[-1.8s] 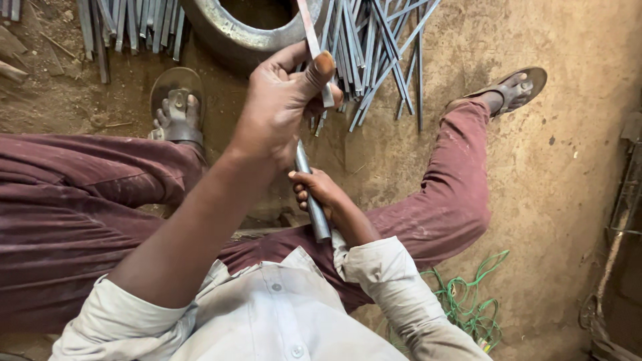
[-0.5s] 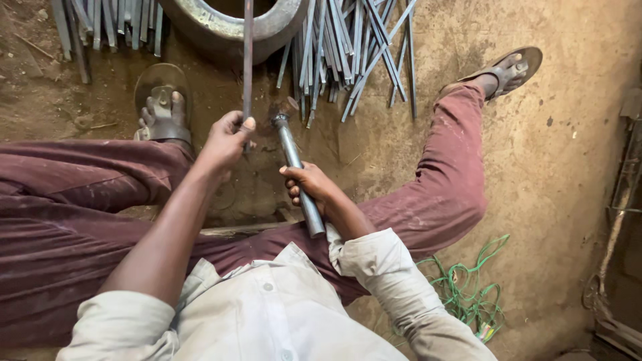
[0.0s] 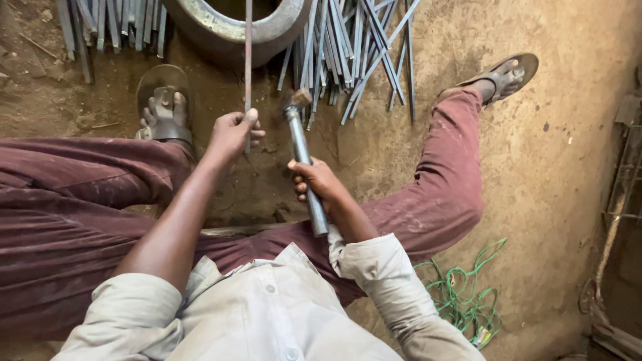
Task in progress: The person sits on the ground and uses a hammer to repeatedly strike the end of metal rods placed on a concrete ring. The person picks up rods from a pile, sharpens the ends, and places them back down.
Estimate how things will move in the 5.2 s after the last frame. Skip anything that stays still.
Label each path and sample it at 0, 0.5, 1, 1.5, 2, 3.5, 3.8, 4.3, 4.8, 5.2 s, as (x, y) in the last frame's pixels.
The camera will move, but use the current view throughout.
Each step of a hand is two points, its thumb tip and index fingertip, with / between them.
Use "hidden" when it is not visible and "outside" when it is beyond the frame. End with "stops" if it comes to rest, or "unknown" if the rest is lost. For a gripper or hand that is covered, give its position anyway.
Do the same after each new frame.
hammer with metal handle: (303, 158) (380, 31) outside outside (321, 56) outside (327, 23) outside outside outside
square metal rod: (248, 50) (260, 27) (253, 24) (246, 30) (256, 22) (266, 29) (269, 28) (266, 24) (263, 27) (258, 27)
left hand: (255, 109)/(259, 119) (257, 98)/(258, 108) (226, 87)/(217, 96) (228, 87)/(218, 94) (247, 91)/(244, 101) (251, 119)/(244, 127) (258, 114)/(258, 132) (254, 106)/(258, 129) (256, 121)/(260, 140) (255, 114)/(259, 135)
right hand: (291, 165)/(294, 165) (353, 44)/(362, 40) outside outside (305, 67)/(317, 61) outside (314, 41)/(323, 32) (331, 17)/(340, 12) outside outside

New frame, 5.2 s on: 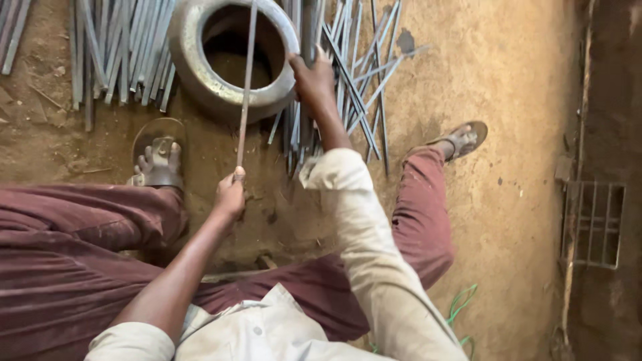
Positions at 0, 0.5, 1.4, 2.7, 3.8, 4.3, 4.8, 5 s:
hammer with metal handle: (309, 45) (283, 124) (289, 154) (288, 150) (288, 156) stops
square metal rod: (247, 88) (250, 84) (259, 77) (268, 75) (274, 88) (274, 88) (271, 92) (271, 93)
left hand: (242, 163)/(245, 183) (249, 148)/(263, 149) (264, 107)/(283, 110) (274, 97)/(284, 100) (284, 114)/(285, 123) (284, 118)/(281, 125) (279, 120)/(289, 120) (278, 119)/(289, 121)
right hand: (293, 58)/(300, 53) (273, 137)/(284, 129) (278, 161)/(288, 151) (274, 157)/(286, 150) (272, 156)/(285, 148) (271, 154)/(287, 145) (269, 155)/(283, 146) (269, 155)/(282, 147)

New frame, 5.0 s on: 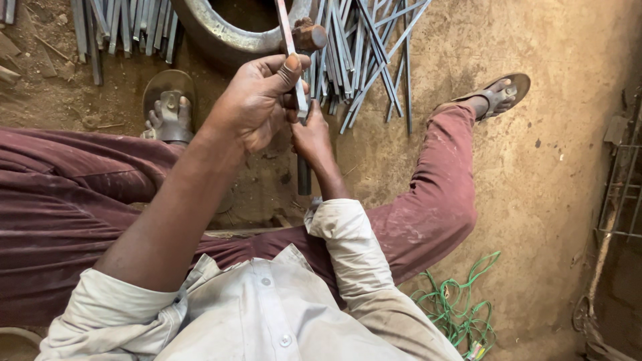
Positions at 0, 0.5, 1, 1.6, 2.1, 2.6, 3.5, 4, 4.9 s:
hammer with metal handle: (305, 110) (304, 111) (304, 111) (304, 101) (386, 158) (385, 172) (343, 179) (341, 175) (404, 45)
square metal rod: (286, 28) (282, 28) (284, 34) (266, 44) (297, 27) (292, 12) (266, 28) outside (259, 27)
left hand: (292, 58)/(306, 64) (289, 62)/(301, 61) (292, 60)/(301, 67) (274, 87)/(276, 89) (318, 87)/(310, 91) outside (270, 89)/(276, 93) (271, 57)/(290, 62) (254, 103)/(262, 125)
right hand: (286, 109)/(302, 103) (286, 109)/(300, 103) (286, 108)/(302, 103) (292, 108)/(296, 106) (379, 159)/(376, 152) (380, 166)/(377, 160) (333, 171)/(333, 167) (332, 173)/(332, 170) (372, 76)/(384, 60)

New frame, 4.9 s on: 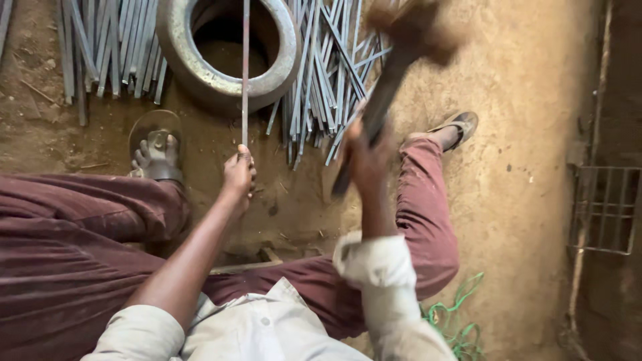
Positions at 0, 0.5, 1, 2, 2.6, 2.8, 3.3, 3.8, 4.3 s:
hammer with metal handle: (381, 95) (330, 29) (315, 106) (308, 121) stops
square metal rod: (246, 75) (257, 72) (249, 79) (258, 63) (256, 68) (255, 67) (261, 66) (264, 68) (255, 66)
left hand: (242, 145)/(251, 165) (251, 151)/(256, 171) (241, 148)/(257, 153) (254, 105)/(281, 111) (252, 107)/(280, 113) (248, 103)/(278, 109) (266, 107)/(270, 115) (274, 119)/(269, 120) (261, 113)/(247, 123)
right hand: (354, 123)/(364, 107) (317, 51)/(324, 48) (302, 118)/(316, 110) (297, 130)/(308, 127) (297, 130)/(307, 127) (298, 131)/(308, 128) (298, 131)/(307, 129) (297, 131)/(307, 126) (293, 129)/(304, 120)

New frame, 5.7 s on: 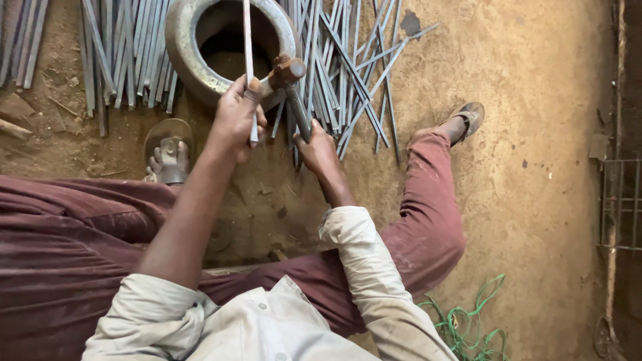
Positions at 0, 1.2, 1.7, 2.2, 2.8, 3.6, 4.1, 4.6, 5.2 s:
hammer with metal handle: (302, 118) (319, 206) (298, 211) (287, 212) (289, 214) (296, 205) (280, 206) stops
square metal rod: (248, 48) (310, 60) stops
square metal rod: hidden hidden hidden outside outside outside (263, 75) (260, 71) (257, 69)
left hand: (253, 83)/(258, 80) (299, 134)/(283, 135) (94, 37)/(67, 23) outside outside (108, 21)/(124, 37) (269, 143)/(271, 150) (260, 117)/(275, 123) (253, 105)/(276, 109)
right hand: (296, 134)/(307, 123) (317, 188)/(318, 196) (296, 192)/(295, 198) (284, 200)/(281, 204) (284, 208)/(281, 210) (286, 188)/(288, 195) (275, 188)/(277, 197) stops

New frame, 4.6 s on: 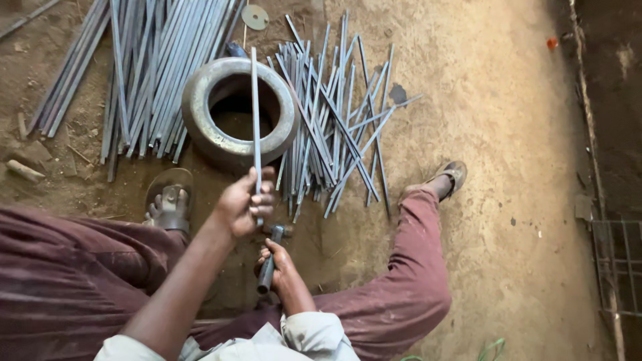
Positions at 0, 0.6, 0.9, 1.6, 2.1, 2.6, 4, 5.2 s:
hammer with metal handle: (270, 258) (272, 256) (272, 254) (276, 246) (280, 250) (272, 253) (325, 230) (301, 69)
square metal rod: (256, 130) (252, 129) (253, 125) (278, 108) (289, 128) (265, 139) (254, 140) (251, 139)
left hand: (252, 169)/(266, 174) (246, 159)/(266, 163) (248, 166)/(262, 168) (300, 150)/(295, 153) (234, 121)/(235, 117) (263, 194)/(252, 190) (248, 213)/(250, 222) (245, 208)/(246, 216)
right hand: (267, 239)/(267, 246) (268, 236)/(267, 244) (270, 235)/(269, 243) (273, 229)/(275, 238) (277, 231)/(279, 241) (270, 236)/(270, 244) (319, 220)/(320, 217) (292, 89)/(297, 87)

